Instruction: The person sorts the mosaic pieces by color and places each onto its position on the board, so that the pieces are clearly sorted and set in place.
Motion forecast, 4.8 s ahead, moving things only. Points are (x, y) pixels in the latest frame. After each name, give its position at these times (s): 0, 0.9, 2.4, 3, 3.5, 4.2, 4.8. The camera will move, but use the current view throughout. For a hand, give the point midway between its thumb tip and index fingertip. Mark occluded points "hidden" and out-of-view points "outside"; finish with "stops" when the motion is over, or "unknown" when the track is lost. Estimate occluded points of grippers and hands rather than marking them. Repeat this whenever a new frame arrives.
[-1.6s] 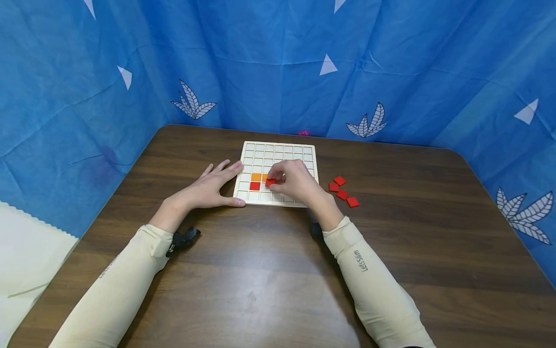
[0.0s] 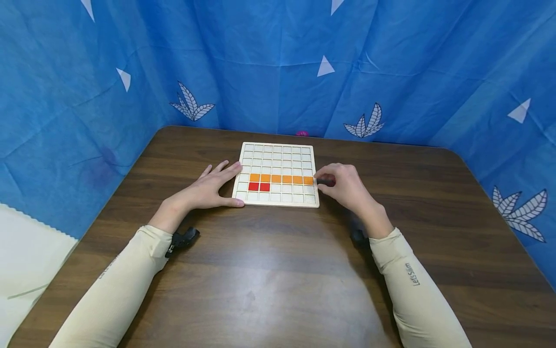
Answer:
red square tile: hidden (327, 184) (277, 189) stops
red square tile: (340, 194) (340, 194) (340, 194) hidden hidden (339, 193) (313, 186)
right hand: (317, 182) (324, 185) (273, 190) (294, 186) (331, 189) (338, 195) (309, 188)

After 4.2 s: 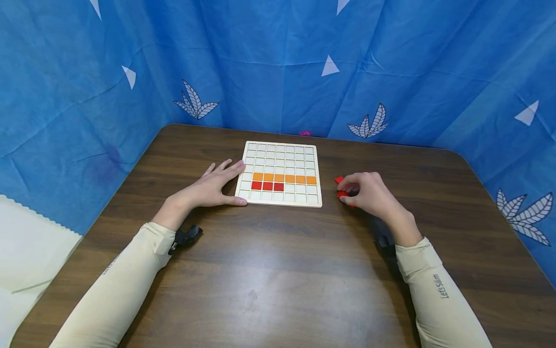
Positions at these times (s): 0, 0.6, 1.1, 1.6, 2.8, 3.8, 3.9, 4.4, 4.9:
red square tile: (342, 193) (316, 185) (293, 183) (289, 186) stops
red square tile: (340, 180) (340, 180) (340, 180) (340, 180) (341, 181) (306, 185) (304, 185) stops
right hand: (341, 195) (312, 187) (287, 187) (286, 188) (340, 181) (303, 187) (302, 187) (298, 193) (318, 191)

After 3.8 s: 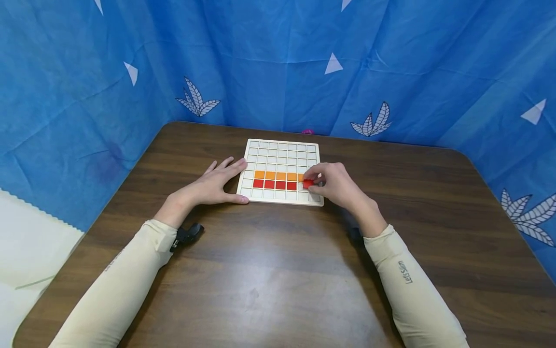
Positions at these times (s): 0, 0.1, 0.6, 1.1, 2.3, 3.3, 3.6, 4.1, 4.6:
red square tile: hidden hidden hidden hidden (352, 198) (319, 182) (314, 185) stops
right hand: (305, 186) (304, 186) (300, 192) (320, 190) (354, 200) (319, 184) (313, 187) (313, 189) (314, 191)

